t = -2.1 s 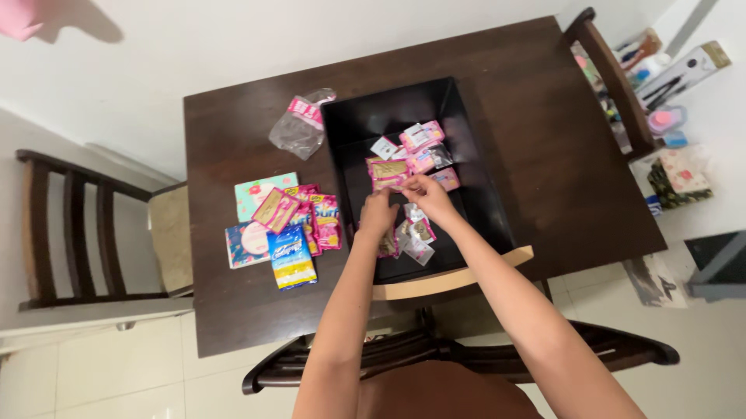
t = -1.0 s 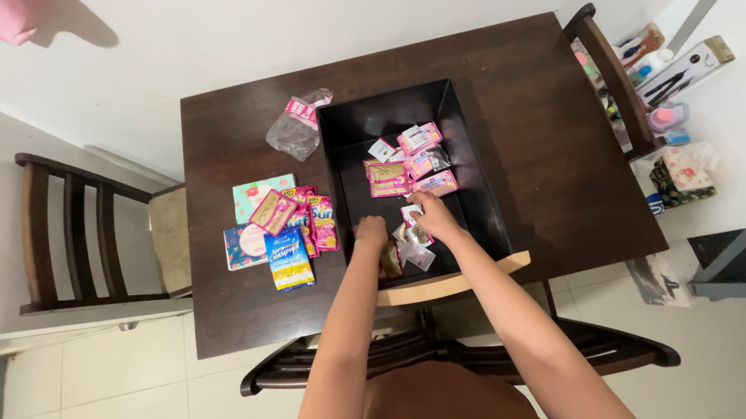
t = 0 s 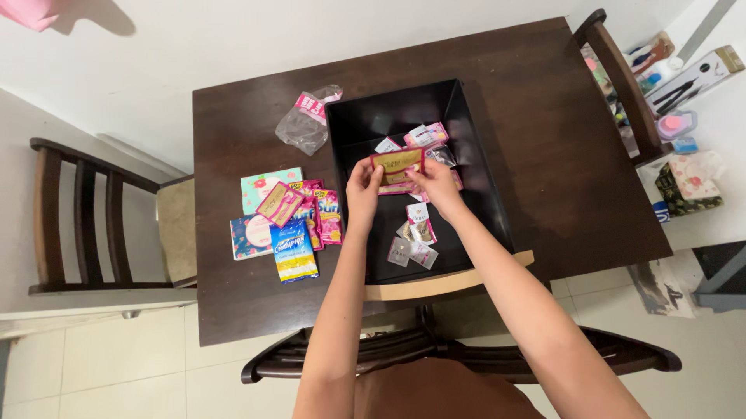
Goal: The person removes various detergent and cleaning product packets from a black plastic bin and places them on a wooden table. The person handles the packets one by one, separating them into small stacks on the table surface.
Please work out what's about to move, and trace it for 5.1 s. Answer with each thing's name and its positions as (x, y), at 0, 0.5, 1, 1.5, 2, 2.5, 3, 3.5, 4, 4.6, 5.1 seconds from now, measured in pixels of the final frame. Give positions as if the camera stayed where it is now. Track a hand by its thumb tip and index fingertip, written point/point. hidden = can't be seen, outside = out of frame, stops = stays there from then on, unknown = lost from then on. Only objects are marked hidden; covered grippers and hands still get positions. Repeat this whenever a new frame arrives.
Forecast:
gold and pink sachet: (399, 165) (358, 151) (265, 198) (249, 220) stops
gold and pink sachet: (394, 186) (394, 186) (394, 186) (394, 186) (394, 186) (394, 169) (394, 170) (388, 165) (395, 142) (337, 145) (268, 209)
left hand: (379, 169)/(379, 162) (349, 168)/(349, 167) (259, 209)/(257, 210) (271, 205)/(253, 198) (384, 163)/(380, 150) (394, 186)/(374, 169) (402, 188)/(376, 170) (385, 171)/(379, 169) (387, 151)/(384, 150) (324, 151)/(317, 148) (255, 213)/(246, 211)
right hand: (410, 173)/(407, 167) (385, 165)/(384, 167) (401, 168)/(400, 171) (413, 168)/(411, 167) (421, 180)/(420, 172) (420, 186)/(422, 173) (419, 184)/(420, 171) (418, 184)/(418, 173) (408, 151)/(409, 137) (378, 154)/(379, 153) (394, 170)/(393, 173)

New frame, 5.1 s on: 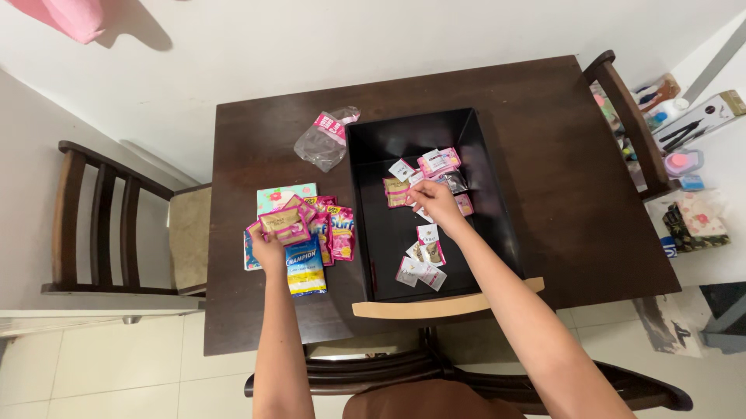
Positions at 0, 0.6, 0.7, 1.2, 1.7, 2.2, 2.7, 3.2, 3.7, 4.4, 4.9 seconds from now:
pink soap packet: (462, 206) (462, 206) (462, 206) (462, 206) (459, 196) (448, 209) (450, 217) (447, 189) (337, 174) (295, 217) (294, 221)
left hand: (272, 229)/(263, 227) (315, 186)/(311, 173) (343, 174)/(342, 164) (432, 190)/(430, 175) (443, 221)/(438, 194) (421, 195)/(426, 189) (449, 238)/(441, 209) (444, 208)/(431, 187) (329, 179)/(318, 175) (293, 230)/(278, 223) (381, 183)/(382, 174)
right hand: (412, 194)/(411, 197) (425, 196)/(423, 195) (430, 194)/(428, 192) (455, 196)/(457, 187) (451, 207)/(456, 193) (447, 206)/(454, 190) (446, 208)/(453, 194) (449, 193)/(454, 182) (409, 183)/(408, 173) (412, 196)/(409, 190) (421, 203)/(421, 193)

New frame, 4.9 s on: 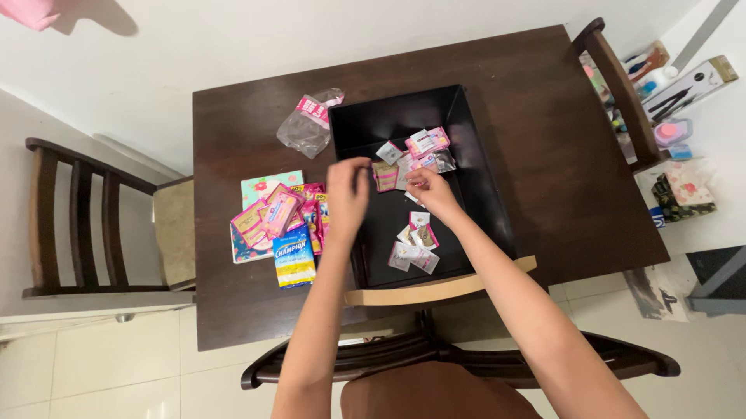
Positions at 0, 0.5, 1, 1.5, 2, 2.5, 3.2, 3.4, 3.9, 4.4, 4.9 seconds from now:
pink soap packet: (428, 167) (428, 167) (428, 167) (422, 175) (426, 180) (423, 195) (380, 181) (347, 178) (248, 219) (249, 225) (244, 238)
left hand: (363, 170)/(364, 161) (418, 189)/(410, 173) (429, 195)/(431, 177) (422, 201)/(428, 189) (422, 201)/(421, 179) (415, 214)/(414, 198) (375, 197)/(359, 169) (339, 185)/(327, 174) (245, 224)/(226, 226) (256, 235)/(238, 234) (326, 173)/(322, 158)
right hand: (408, 189)/(407, 179) (430, 192)/(434, 181) (433, 185)/(439, 171) (436, 187)/(441, 174) (433, 187)/(436, 176) (435, 189)/(437, 179) (398, 182)/(402, 161) (373, 180)/(370, 163) (375, 187)/(370, 179) (381, 189)/(376, 181) (386, 186)/(384, 178)

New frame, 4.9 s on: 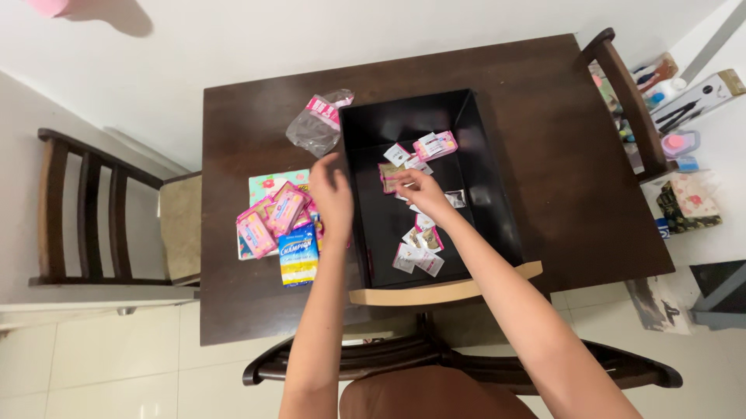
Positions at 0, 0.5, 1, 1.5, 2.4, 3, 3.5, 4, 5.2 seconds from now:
pink soap packet: (435, 145) (435, 145) (438, 144) (438, 156) (404, 186) (327, 174) (263, 218) (263, 218) (261, 228)
left hand: (338, 173)/(334, 158) (409, 173)/(410, 154) (426, 155)/(419, 127) (433, 173)/(419, 154) (402, 187)/(390, 174) (309, 187)/(301, 180) (251, 225)/(244, 230) (273, 222)/(249, 218) (408, 209)/(389, 191)
right hand: (396, 187)/(394, 180) (426, 180)/(431, 164) (437, 176)/(446, 155) (440, 181)/(447, 161) (422, 178)/(419, 175) (357, 173)/(353, 156) (317, 203)/(310, 192) (329, 197)/(324, 183) (429, 200)/(431, 192)

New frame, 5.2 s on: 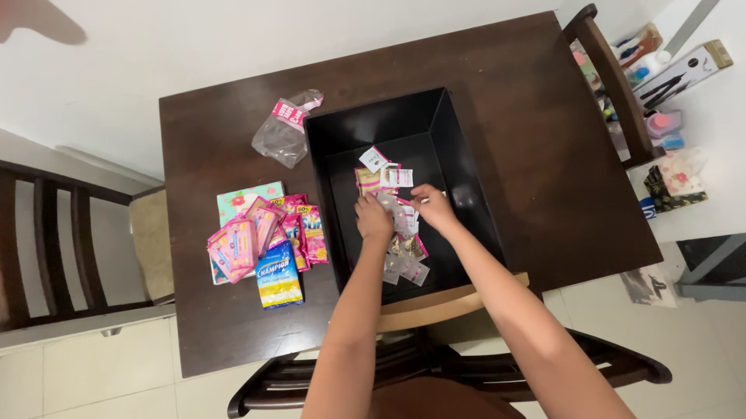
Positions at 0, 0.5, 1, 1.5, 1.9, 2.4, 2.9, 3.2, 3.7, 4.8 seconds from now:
small white sachet with pink edge: (388, 203) (389, 205) (384, 183) (336, 176) (249, 210) (286, 208) (305, 188) stops
small white sachet with pink edge: (406, 219) (406, 219) (406, 219) (406, 219) (406, 219) (406, 219) (406, 219) (400, 218) (404, 220) (359, 176)
left hand: (391, 213)/(369, 196) (386, 212)/(375, 200) (383, 186)/(378, 184) (326, 185)/(317, 178) (247, 217)/(234, 210) (278, 218)/(275, 212) (349, 182)/(352, 176) (387, 208)/(387, 198) (396, 232)/(394, 202) (355, 177)/(353, 180)
right hand: (411, 203)/(412, 193) (406, 207)/(409, 196) (390, 189)/(395, 171) (349, 179)/(351, 178) (334, 185)/(332, 186) (361, 191)/(359, 192) (401, 205)/(400, 204) (408, 205)/(408, 204) (408, 213)/(411, 211) (367, 179)/(366, 176)

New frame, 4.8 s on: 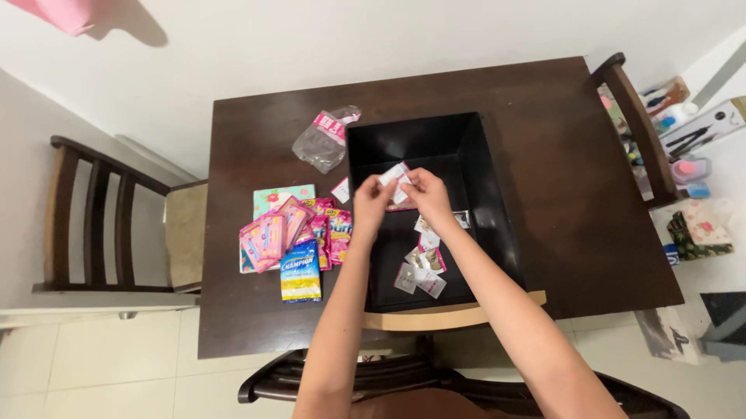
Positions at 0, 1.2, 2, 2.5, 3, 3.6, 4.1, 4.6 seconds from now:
small white sachet with pink edge: (396, 183) hidden (344, 223) stops
white and gold sachets with pink edges: (427, 260) (427, 260) (429, 257) (427, 219) (373, 189) (323, 225) (345, 240) (345, 240)
left hand: (393, 182)/(390, 185) (328, 202)/(331, 177) (417, 260)/(410, 239) (420, 211)/(415, 206) (369, 191)/(362, 184) (321, 228)/(312, 219) (327, 209)/(322, 189) (418, 276)/(426, 260)
right hand: (404, 185)/(403, 183) (405, 204)/(403, 202) (437, 259)/(437, 248) (433, 213)/(437, 214) (397, 192)/(395, 188) (366, 210)/(363, 207) (409, 213)/(409, 210) (444, 229)/(447, 225)

